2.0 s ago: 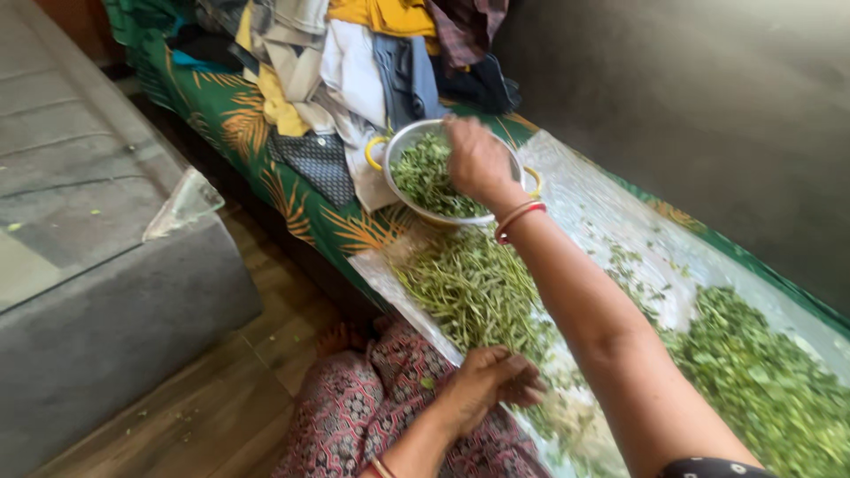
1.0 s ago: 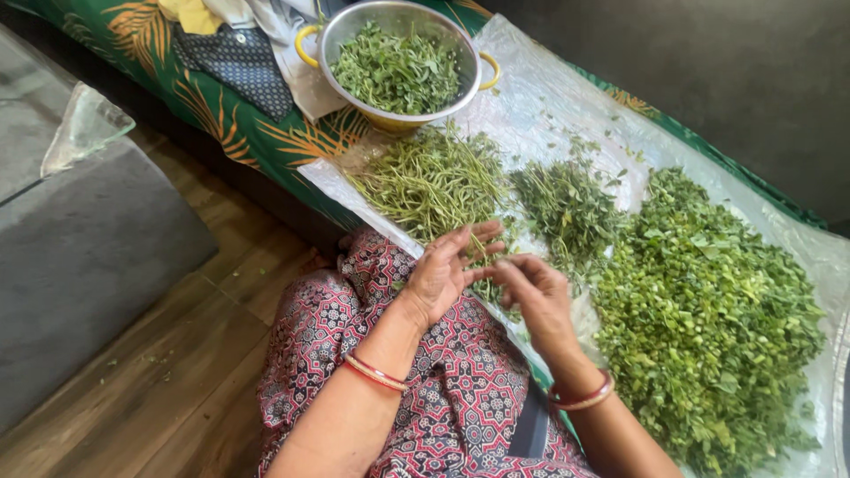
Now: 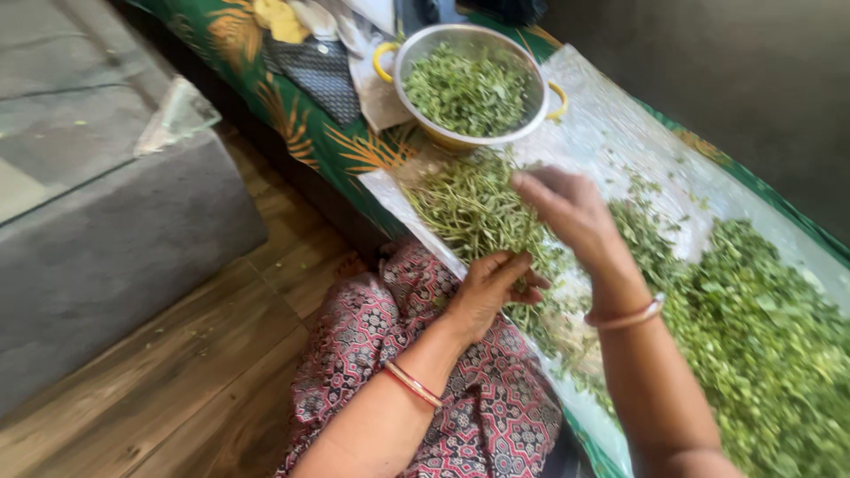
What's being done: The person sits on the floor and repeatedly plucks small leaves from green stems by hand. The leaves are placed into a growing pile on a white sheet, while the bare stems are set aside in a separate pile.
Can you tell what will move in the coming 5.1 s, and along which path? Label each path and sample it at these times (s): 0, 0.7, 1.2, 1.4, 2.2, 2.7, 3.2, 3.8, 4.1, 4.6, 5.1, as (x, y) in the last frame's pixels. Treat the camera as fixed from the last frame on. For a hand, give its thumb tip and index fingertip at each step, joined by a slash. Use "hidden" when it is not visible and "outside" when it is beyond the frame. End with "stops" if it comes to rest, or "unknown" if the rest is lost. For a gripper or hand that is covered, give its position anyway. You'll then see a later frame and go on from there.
small green sprig: hidden hidden hidden hidden hidden (569, 318) (552, 309) (554, 313) (548, 320) (559, 315) (544, 305)
left hand: (525, 257)/(533, 272) (533, 258)/(544, 276) (535, 262)/(544, 271) (537, 266)/(544, 272) (534, 274)/(538, 275) (546, 289)/(547, 293) (537, 278)/(539, 287) (551, 305)/(548, 314) (542, 312)/(540, 317) (543, 304)/(541, 309) (536, 284)/(536, 290)
right hand: (518, 185)/(518, 180) (586, 201)/(598, 180) (605, 352)/(595, 330) (607, 330)/(609, 326) (596, 287)/(596, 281) (580, 333)/(583, 323) (564, 313)/(573, 310) (563, 317)/(567, 310) (561, 319)/(563, 312) (582, 321)/(583, 317) (600, 267)/(595, 271)

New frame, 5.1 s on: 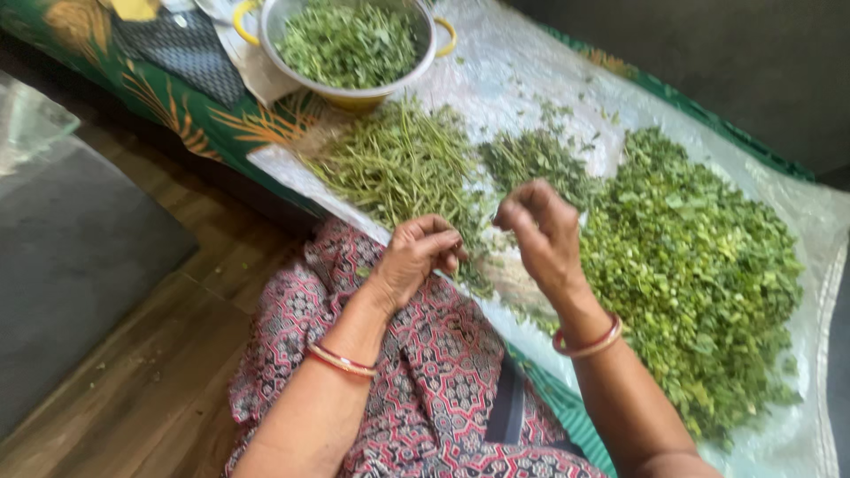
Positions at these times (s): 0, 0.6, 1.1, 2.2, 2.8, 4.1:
leafy fenugreek sprig: hidden hidden (534, 207) (532, 196) (492, 248) (465, 251)
left hand: (454, 234)/(455, 239) (467, 233)/(462, 239) (471, 240)/(467, 249) (460, 240)/(461, 248) (471, 254)/(469, 237) (449, 224)/(451, 227)
right hand: (507, 204)/(504, 208) (539, 164)/(543, 160) (544, 235)/(547, 232) (549, 160)/(550, 157) (516, 206)/(513, 208) (453, 270)/(477, 225)

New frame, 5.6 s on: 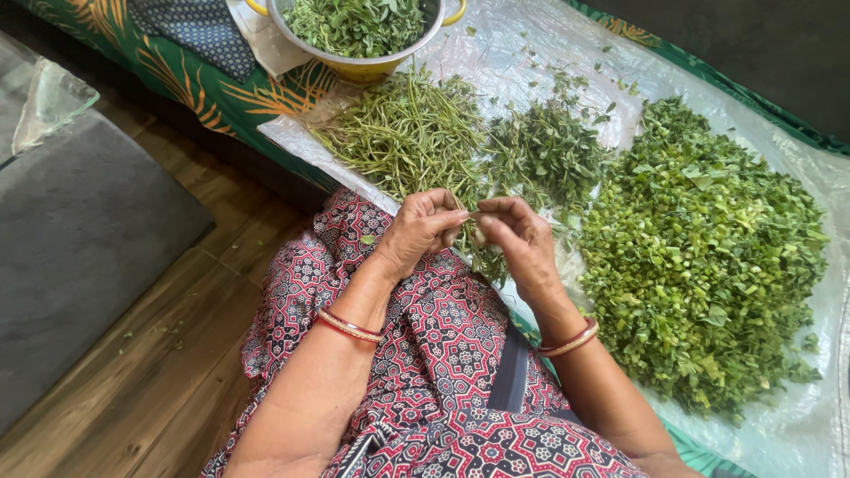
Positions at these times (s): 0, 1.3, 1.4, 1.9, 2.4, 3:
left hand: (464, 212)/(460, 218) (461, 201)/(454, 206) (470, 214)/(463, 219) (467, 215)/(463, 225) (455, 196)/(450, 205) (475, 218)/(466, 224)
right hand: (487, 222)/(484, 207) (474, 242)/(478, 239) (478, 239)/(481, 240) (503, 217)/(499, 216) (476, 242)/(476, 246) (476, 240)/(481, 236)

